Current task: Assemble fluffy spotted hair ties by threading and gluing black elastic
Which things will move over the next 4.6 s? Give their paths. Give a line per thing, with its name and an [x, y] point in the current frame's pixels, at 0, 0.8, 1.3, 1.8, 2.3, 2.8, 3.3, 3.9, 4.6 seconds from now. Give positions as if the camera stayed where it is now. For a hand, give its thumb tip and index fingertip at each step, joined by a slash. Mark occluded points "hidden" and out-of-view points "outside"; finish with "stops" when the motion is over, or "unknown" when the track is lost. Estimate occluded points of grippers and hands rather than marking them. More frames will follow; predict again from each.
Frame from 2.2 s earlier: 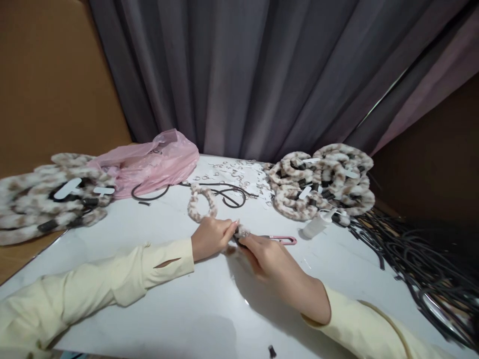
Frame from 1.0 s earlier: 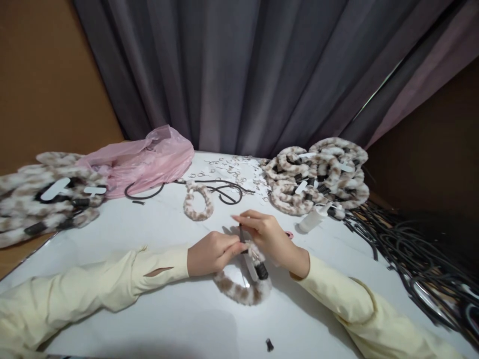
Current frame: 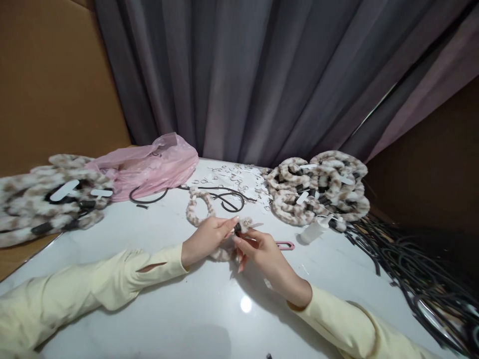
fluffy spotted hair tie with black elastic wrap: [233, 239] [240, 237] [242, 244] [245, 262] [250, 274] [246, 268] [242, 262] [240, 264] [239, 252]
left hand: [240, 217]/[222, 236] [238, 232]/[225, 246] [247, 246]/[231, 253] [248, 266]/[228, 269] [250, 288]/[246, 274] [244, 280]/[235, 272] [241, 276]/[239, 270] [241, 268]/[234, 271] [237, 245]/[242, 255]
right hand: [231, 235]/[237, 249] [244, 252]/[236, 256] [254, 238]/[239, 243] [251, 246]/[242, 257] [250, 259]/[244, 276] [247, 264]/[246, 275] [244, 263]/[246, 271] [245, 266]/[238, 263] [247, 256]/[238, 245]

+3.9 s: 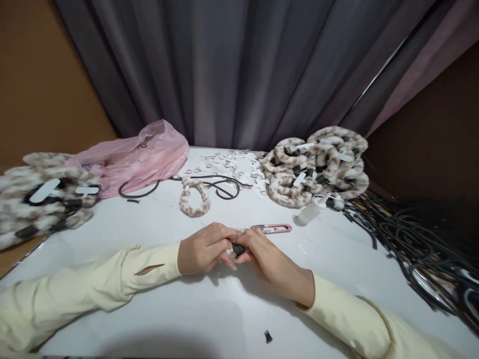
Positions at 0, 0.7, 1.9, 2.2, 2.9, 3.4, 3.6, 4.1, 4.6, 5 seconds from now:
fluffy spotted hair tie with black elastic wrap: [235, 250] [234, 239] [226, 240] [227, 238] [241, 240] [241, 239] [240, 245] [239, 239] [238, 239] [234, 231]
left hand: [235, 254]/[229, 257] [230, 232]/[236, 241] [238, 224]/[231, 234] [236, 222]/[231, 234] [235, 236]/[234, 245] [238, 250]/[243, 251] [240, 262]/[243, 262] [238, 253]/[242, 249] [237, 246]/[240, 243] [235, 231]/[238, 226]
right hand: [240, 252]/[233, 250] [242, 242]/[232, 231] [243, 243]/[232, 235] [238, 248]/[231, 244] [241, 225]/[246, 233] [237, 230]/[244, 239] [236, 241]/[246, 249] [239, 236]/[245, 247] [238, 254]/[233, 245] [253, 241]/[237, 237]

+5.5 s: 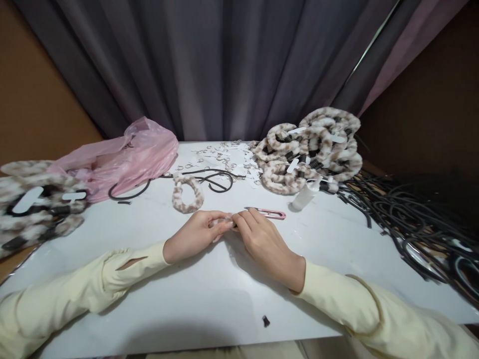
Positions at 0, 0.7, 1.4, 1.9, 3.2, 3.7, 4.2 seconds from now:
fluffy spotted hair tie with black elastic wrap: [225, 224] [214, 237] [214, 244] [214, 246] [215, 240] stops
left hand: [235, 222]/[234, 230] [234, 221]/[222, 234] [235, 223]/[224, 236] [233, 224]/[231, 236] [233, 219]/[217, 228] stops
right hand: [241, 228]/[232, 225] [243, 226]/[230, 225] [243, 226]/[232, 230] [239, 226]/[231, 227] [257, 221]/[242, 222] [256, 225]/[237, 220] [256, 227]/[235, 221]

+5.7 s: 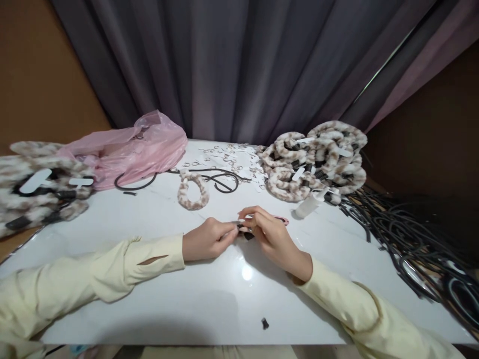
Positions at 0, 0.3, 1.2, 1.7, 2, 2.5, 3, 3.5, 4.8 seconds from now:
fluffy spotted hair tie with black elastic wrap: [241, 231] [241, 233] [243, 245] [240, 245] [239, 238] [226, 245] [230, 240] [229, 241] [231, 244]
left hand: [235, 232]/[227, 244] [235, 240]/[230, 250] [234, 250]/[234, 255] [234, 249]/[230, 255] [238, 240]/[236, 239] [241, 226]/[237, 237] [241, 220]/[225, 227] [241, 222]/[225, 228] [242, 228]/[239, 241]
right hand: [252, 224]/[250, 234] [247, 223]/[243, 231] [238, 234]/[241, 223] [246, 250]/[237, 248] [243, 238]/[241, 241] [245, 231]/[236, 219] [253, 224]/[244, 219] [255, 232]/[242, 236] [256, 225]/[254, 236]

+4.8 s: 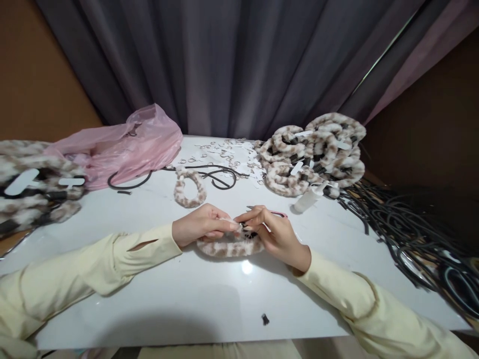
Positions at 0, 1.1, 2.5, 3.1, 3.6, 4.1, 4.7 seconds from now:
fluffy spotted hair tie with black elastic wrap: [230, 241] [239, 240] [226, 237] [230, 246] [238, 251] [241, 233] [242, 234]
left hand: [241, 225]/[238, 238] [232, 253]/[238, 242] [247, 227]/[243, 229] [253, 236]/[249, 239] [257, 223]/[248, 236] [251, 210]/[241, 222] [250, 212]/[240, 222]
right hand: [255, 221]/[252, 233] [241, 238]/[235, 236] [249, 227]/[237, 226] [256, 236]/[240, 233] [254, 224]/[249, 219] [245, 224]/[252, 239] [248, 225]/[248, 237]

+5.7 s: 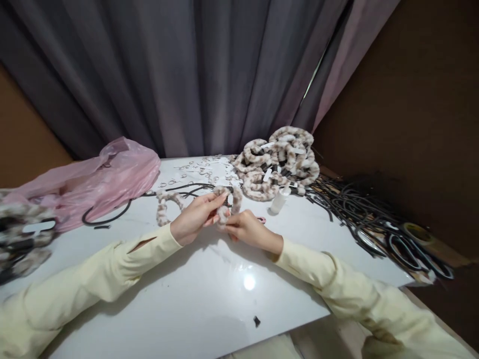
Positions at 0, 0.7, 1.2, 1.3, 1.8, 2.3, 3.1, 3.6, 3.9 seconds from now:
fluffy spotted hair tie with black elastic wrap: [227, 204] [223, 216] stops
small white glue bottle: [278, 203] [278, 203] [274, 199] [266, 214] [249, 220] stops
left hand: [230, 191]/[225, 207] [228, 214]/[223, 226] stops
right hand: [222, 226]/[231, 238] [298, 212]/[296, 204] [276, 211]/[271, 202] [272, 220]/[262, 208] [258, 223]/[249, 220] [258, 221]/[248, 218] stops

